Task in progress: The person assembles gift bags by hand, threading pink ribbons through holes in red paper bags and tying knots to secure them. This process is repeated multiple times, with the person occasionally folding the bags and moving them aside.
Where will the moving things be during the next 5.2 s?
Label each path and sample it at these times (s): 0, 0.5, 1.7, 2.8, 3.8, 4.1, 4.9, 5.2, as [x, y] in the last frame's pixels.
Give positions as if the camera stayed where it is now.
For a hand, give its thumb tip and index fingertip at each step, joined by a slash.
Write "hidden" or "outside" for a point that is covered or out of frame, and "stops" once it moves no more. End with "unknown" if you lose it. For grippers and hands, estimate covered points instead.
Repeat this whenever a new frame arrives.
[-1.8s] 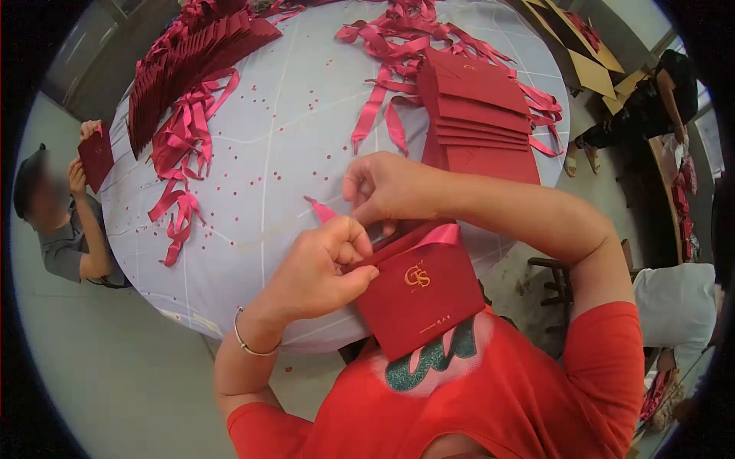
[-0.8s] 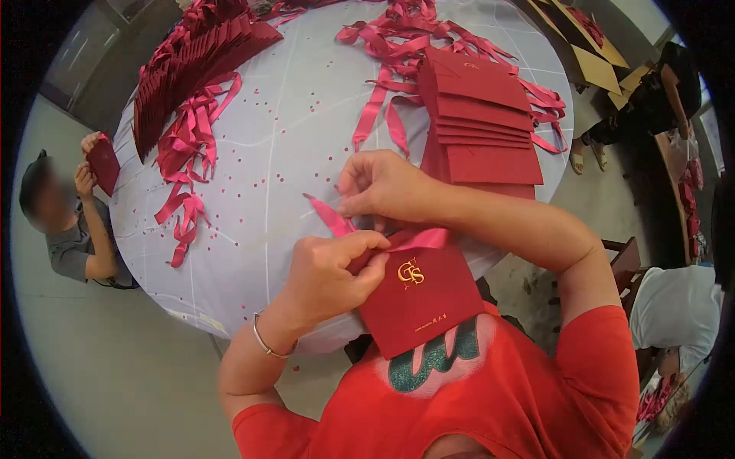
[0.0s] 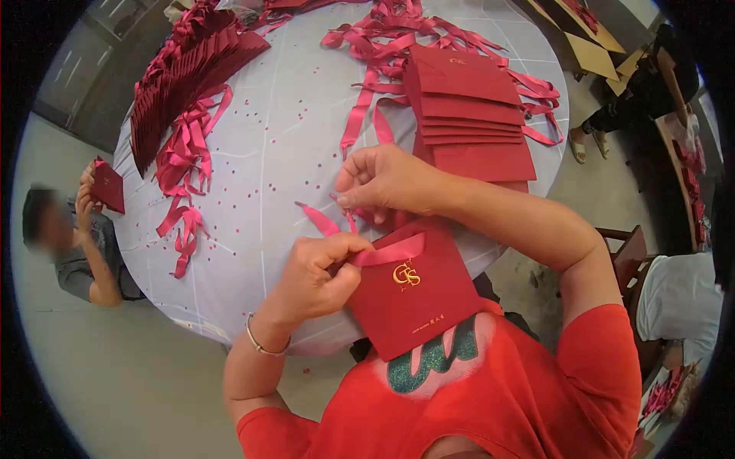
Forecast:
red paper gift bag with gold logo: [411, 289] [411, 291] [372, 260] [271, 89] [269, 91] [274, 93] stops
pink satin ribbon: [390, 251] [396, 252] [351, 213] [267, 62] [273, 58] [273, 61] stops
left hand: [352, 265]/[366, 248] [365, 274]/[355, 264] [319, 235]/[308, 229] [297, 220]/[289, 212] [321, 230]/[311, 221] stops
right hand: [339, 204]/[343, 193] [320, 194]/[323, 180] [391, 219]/[402, 166] [320, 54]/[326, 45] [278, 78]/[282, 62] [285, 86]/[286, 66] [321, 67]/[313, 47] [359, 117]/[341, 100]

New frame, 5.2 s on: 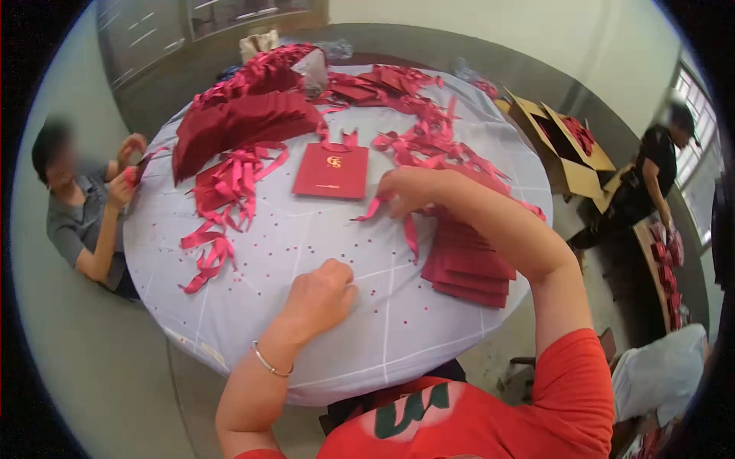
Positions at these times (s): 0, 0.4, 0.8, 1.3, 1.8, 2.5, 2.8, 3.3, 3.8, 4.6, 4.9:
red paper gift bag with gold logo: [473, 186] [478, 198] [471, 189] [362, 278] [362, 302] [353, 319] [355, 322] [361, 334] [369, 353] [374, 354] [377, 355]
pink satin ribbon: [379, 202] [379, 202] [379, 202] [379, 202] [379, 202] [379, 202] [374, 208] [382, 264] [393, 256] [389, 266] [391, 265]
left hand: [351, 291]/[347, 283] [352, 292]/[347, 283] [350, 289]/[345, 283] [296, 235]/[305, 233] [336, 262]/[334, 258] [347, 278]/[333, 271] [347, 282]/[335, 274] [359, 293]/[354, 288] [376, 326]/[381, 319] [373, 333]/[384, 322] [375, 334]/[388, 325]
right hand: [395, 215]/[382, 196] [461, 212]/[457, 171] [462, 210]/[466, 166] [382, 347]/[354, 305] [371, 368]/[339, 327] [356, 231]/[353, 215] [357, 224]/[354, 215] [384, 315]/[377, 306] [400, 305]/[400, 295] [399, 311]/[397, 304] [400, 313]/[398, 305]

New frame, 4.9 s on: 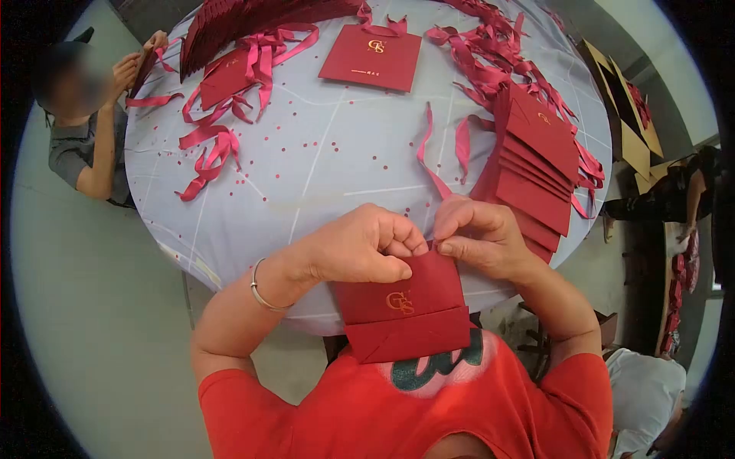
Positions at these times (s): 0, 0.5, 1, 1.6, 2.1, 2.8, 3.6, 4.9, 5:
pink satin ribbon: [440, 185] [442, 188] [443, 196] [462, 209] [458, 213] [425, 188] [445, 273] [452, 287] [454, 291]
left hand: [403, 274]/[422, 262] [409, 280]/[419, 272] [414, 262]/[407, 263] [406, 251]/[412, 253] [405, 252]/[408, 255] [402, 262]/[399, 254] [409, 272]/[400, 257] [417, 282]/[409, 269] [415, 278]/[409, 263]
right hand: [440, 250]/[439, 240] [436, 257]/[435, 247] [460, 242]/[463, 230] [442, 265]/[441, 257] [439, 268]/[440, 264] [424, 252]/[421, 239] [419, 259]/[411, 240] [396, 189]/[398, 187] [396, 166]/[402, 164]

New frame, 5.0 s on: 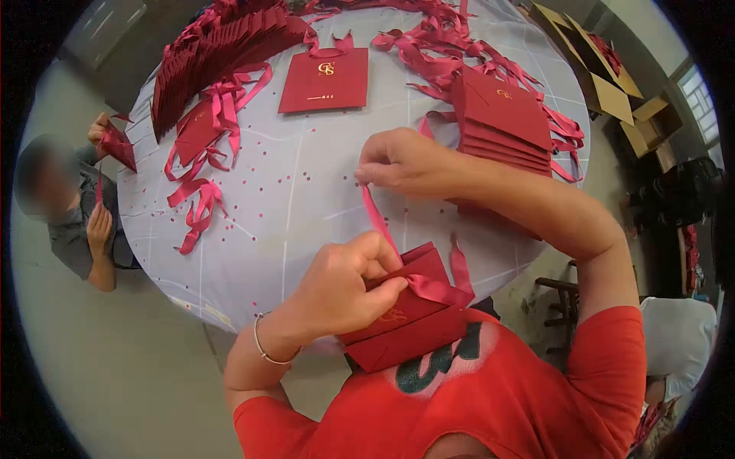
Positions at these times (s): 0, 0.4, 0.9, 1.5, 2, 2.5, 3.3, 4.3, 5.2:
red paper gift bag with gold logo: [403, 311] [391, 308] [394, 307] [395, 312] [391, 308] [402, 297] [418, 299] [414, 294] [411, 306]
pink satin ribbon: [434, 289] [415, 275] [434, 270] [416, 264] [413, 262] [436, 254] [449, 253] [425, 240] [408, 268]
left hand: [400, 283]/[389, 271] [389, 273]/[393, 254] [389, 261]/[396, 251] [387, 262]/[388, 254] [373, 261]/[385, 244] [362, 268]/[371, 253] [378, 278]/[385, 274] [384, 267]/[385, 262] [378, 273]/[386, 267]
right hand: [361, 181]/[369, 177] [439, 290]/[451, 260] [490, 307]/[480, 282] [488, 210]/[470, 212] [407, 249]/[403, 243] [430, 238]/[429, 233] [439, 240]/[440, 233] [422, 249]/[408, 220] [407, 272]/[410, 270]

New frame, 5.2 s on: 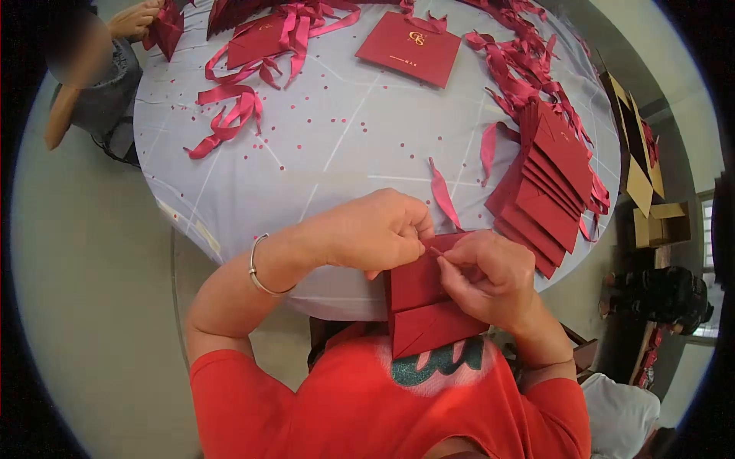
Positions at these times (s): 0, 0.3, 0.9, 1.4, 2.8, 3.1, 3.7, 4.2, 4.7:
red paper gift bag with gold logo: [436, 296] [436, 296] [435, 298] [441, 294] [459, 297] [463, 301] [450, 290] [443, 293] [442, 291]
pink satin ribbon: [450, 257] [451, 267] [444, 263] [452, 237] [472, 292] [454, 276] [450, 249] [435, 250] [442, 247]
left hand: [417, 252]/[422, 249] [416, 252]/[423, 248] [411, 251]/[419, 247] [415, 245]/[418, 246] [427, 262]/[436, 250] [434, 286]/[438, 270] [415, 266]/[425, 233] [408, 269]/[419, 233] [405, 262]/[412, 233]
right hand: [446, 260]/[454, 260] [447, 268]/[458, 271] [443, 266]/[453, 264] [442, 245]/[445, 235] [434, 237]/[419, 217] [429, 188]/[430, 172] [452, 147]/[453, 142] [448, 175]/[453, 172] [472, 186]/[478, 184]

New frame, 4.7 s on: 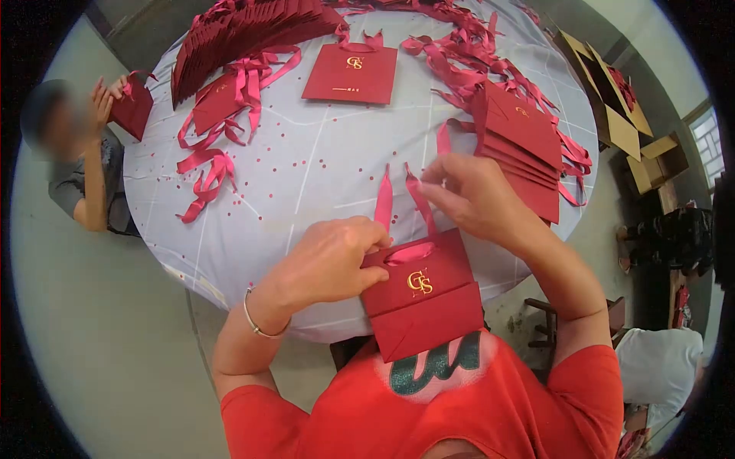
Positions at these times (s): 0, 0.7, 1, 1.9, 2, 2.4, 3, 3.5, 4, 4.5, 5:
red paper gift bag with gold logo: [421, 294] [421, 294] [422, 297] [432, 305] [432, 306] [431, 306] [433, 307] [434, 314] [493, 313] [408, 276] [406, 280]
pink satin ribbon: [410, 254] [407, 255] [408, 254] [424, 260] [422, 260] [420, 261] [425, 262] [420, 273] [424, 288] [376, 231] [417, 204]
left hand: [381, 275]/[381, 248] [378, 275]/[359, 252] [379, 273]/[363, 252] [380, 270]/[382, 252] [380, 271]/[382, 251] [381, 273]/[386, 254] [379, 274]/[380, 261] [378, 288]/[373, 276] [384, 310]/[381, 287] [329, 283]/[332, 271] [367, 210]/[349, 215]
right hand: [424, 190]/[431, 186] [435, 235]/[444, 228] [439, 238]/[447, 226] [458, 272]/[453, 237] [455, 271]/[446, 236] [445, 264]/[447, 223] [483, 295]/[500, 283] [469, 340]/[457, 357] [543, 311]/[542, 307] [421, 328]/[417, 316] [416, 346]/[407, 332]

